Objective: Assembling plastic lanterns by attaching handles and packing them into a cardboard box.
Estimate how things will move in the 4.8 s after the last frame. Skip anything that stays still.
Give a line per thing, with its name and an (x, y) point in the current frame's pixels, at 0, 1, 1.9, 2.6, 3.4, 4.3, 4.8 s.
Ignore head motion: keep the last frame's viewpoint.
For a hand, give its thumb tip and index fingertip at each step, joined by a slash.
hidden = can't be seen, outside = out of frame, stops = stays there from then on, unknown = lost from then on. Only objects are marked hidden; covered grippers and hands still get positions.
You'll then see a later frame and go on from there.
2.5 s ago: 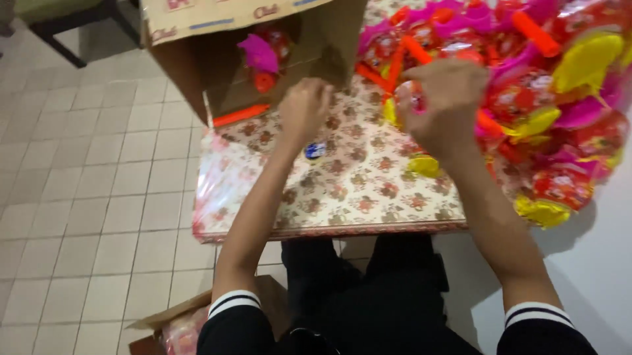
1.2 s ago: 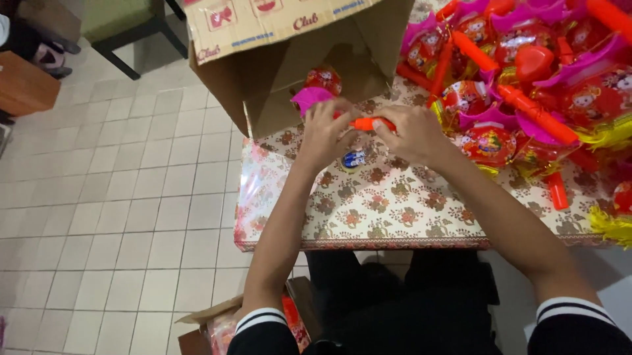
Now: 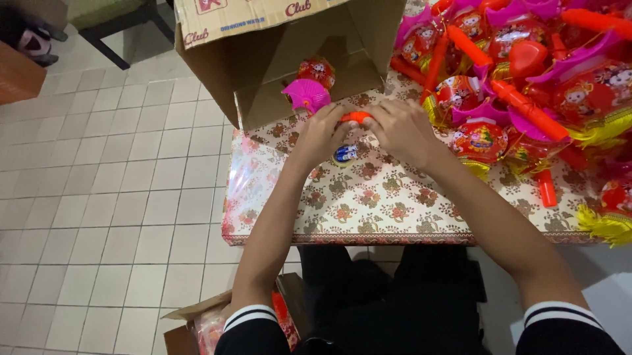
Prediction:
orange tube handle: (351, 117) (348, 123) (347, 126) (351, 132) (343, 135) (324, 94) (339, 114)
small orange handle cap: (365, 117) (364, 124) (366, 126) (364, 133) (365, 124) (346, 138) (346, 138)
pair of blue and white batteries: (346, 154) (346, 154) (346, 154) (346, 154) (346, 154) (344, 155) (358, 133)
left hand: (354, 126)/(353, 114) (352, 129)/(352, 121) (354, 134)/(353, 125) (353, 128)/(346, 135) (355, 140)/(357, 124) (324, 94)/(329, 98) (350, 124)/(343, 114)
right hand: (364, 121)/(366, 114) (357, 132)/(361, 120) (362, 135)/(364, 123) (362, 140)/(365, 129) (361, 131)/(360, 117) (351, 164)/(350, 155) (363, 138)/(360, 132)

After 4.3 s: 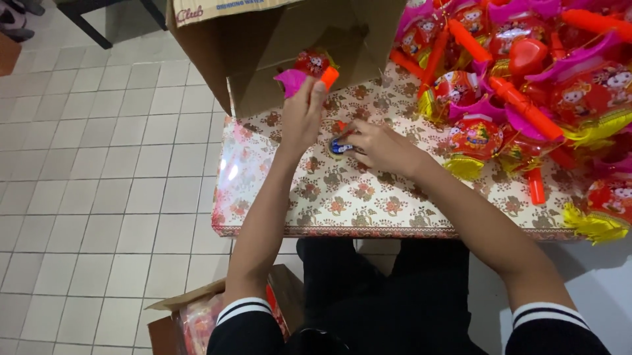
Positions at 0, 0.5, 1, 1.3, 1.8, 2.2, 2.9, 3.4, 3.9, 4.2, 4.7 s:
orange tube handle: (325, 83) (339, 105) (342, 108) (340, 106) (349, 110) (342, 104) (347, 111) (356, 112) (399, 87) (388, 108) (382, 120)
small orange handle cap: (341, 126) (341, 126) (341, 126) (341, 126) (341, 126) (341, 126) (341, 126) (344, 128) (347, 129) (348, 129) (358, 105)
pair of blue and white batteries: (341, 147) (356, 125) (367, 97) (365, 102) (363, 116) (376, 98) (369, 107) (360, 95) (407, 53) (382, 80) (370, 103)
left hand: (324, 83)/(329, 88) (348, 116)/(342, 105) (351, 117)/(349, 102) (350, 116)/(346, 103) (357, 117)/(355, 107) (349, 114)/(347, 100) (357, 121)/(355, 102) (362, 107)/(361, 92) (340, 120)/(356, 101) (340, 133)/(344, 128) (354, 112)/(359, 101)
right hand: (348, 156)/(347, 147) (361, 130)/(358, 124) (375, 105)/(375, 95) (374, 104)/(373, 97) (366, 114)/(362, 105) (382, 92)/(393, 91) (365, 109)/(379, 112) (360, 116)/(364, 87) (399, 86)/(403, 64) (394, 97)/(382, 90) (385, 106)/(374, 113)

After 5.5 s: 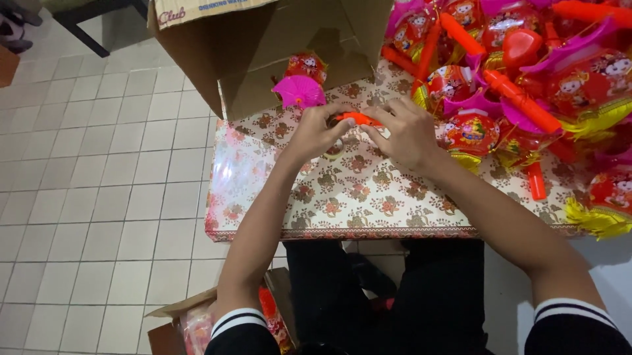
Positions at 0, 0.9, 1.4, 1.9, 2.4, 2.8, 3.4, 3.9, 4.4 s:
right hand: (366, 125)/(367, 114) (365, 131)/(366, 120) (358, 134)/(365, 120) (367, 125)/(364, 118) (365, 128)/(364, 118) (369, 124)/(366, 124) (361, 130)/(361, 120) (370, 124)/(362, 128) (364, 123)/(361, 138)

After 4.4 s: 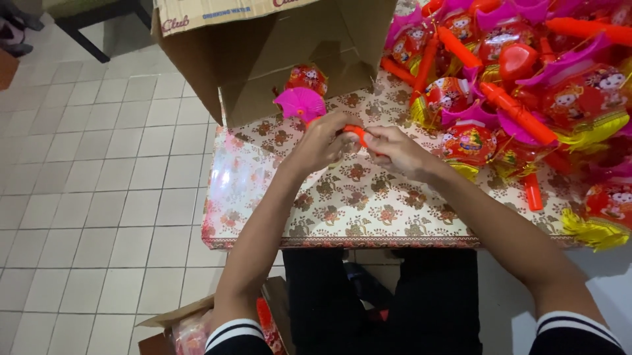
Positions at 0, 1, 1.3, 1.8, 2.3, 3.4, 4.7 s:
red plastic lantern with pink roof: (303, 93) (312, 95) (319, 88) (326, 90) (286, 85) (274, 125) (274, 125)
orange tube handle: (367, 141) (383, 132) (386, 122) (389, 113) (376, 122) (358, 133) (354, 130)
small orange handle cap: (352, 129) (369, 109) (383, 87) (384, 94) (363, 107) hidden hidden
left hand: (360, 137)/(363, 125) (304, 111)/(296, 79) (305, 94)/(306, 85) (304, 88)/(317, 81) (297, 89)/(273, 76) (355, 140)/(350, 136) (355, 136)/(349, 130)
right hand: (364, 132)/(361, 146) (381, 121)/(367, 113) (383, 114)/(379, 99) (388, 114)/(378, 116) (369, 131)/(369, 106) (367, 139)/(366, 129) (360, 136)/(360, 128)

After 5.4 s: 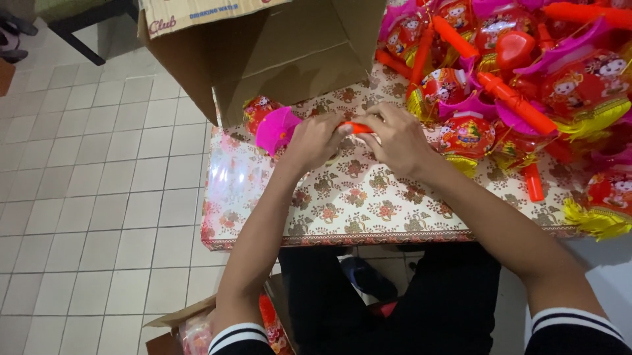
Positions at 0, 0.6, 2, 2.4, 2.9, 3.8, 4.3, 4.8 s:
orange tube handle: (352, 127) (353, 131) (348, 128) (341, 128) (308, 92) (331, 123) (336, 134) (331, 126)
small orange handle cap: (365, 128) (367, 133) (370, 131) (361, 133) (348, 156) (362, 144) (372, 133) (356, 146)
left hand: (351, 131)/(344, 129) (354, 128)/(344, 136) (353, 140)/(354, 127) (345, 120)/(340, 135) (304, 88)/(314, 78) (342, 135)/(339, 125) (345, 149)/(346, 131) (340, 141)/(340, 131)
right hand: (359, 134)/(358, 121) (361, 142)/(360, 128) (358, 139)/(360, 127) (355, 136)/(358, 127) (349, 161)/(353, 158) (358, 149)/(363, 141) (365, 136)/(373, 129) (355, 151)/(359, 140)

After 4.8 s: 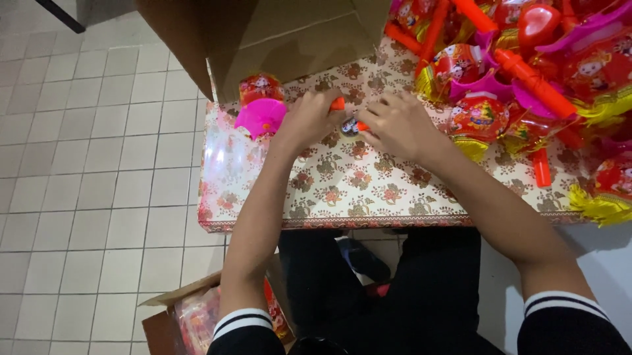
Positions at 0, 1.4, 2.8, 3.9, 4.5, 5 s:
orange tube handle: (336, 105) (350, 107) (362, 110) (363, 106) (367, 108) (373, 113)
small orange handle cap: (362, 126) (368, 106) (381, 111) (387, 108) (385, 109) (388, 117)
left hand: (345, 121)/(344, 110) (364, 122)/(362, 109) (368, 119)/(362, 114) (366, 118)/(366, 101) (369, 121)/(363, 104) (368, 122)/(361, 106)
right hand: (361, 132)/(365, 120) (366, 111)/(373, 103) (385, 118)/(376, 111) (382, 114)/(385, 98) (379, 116)/(384, 99) (386, 110)/(386, 108)

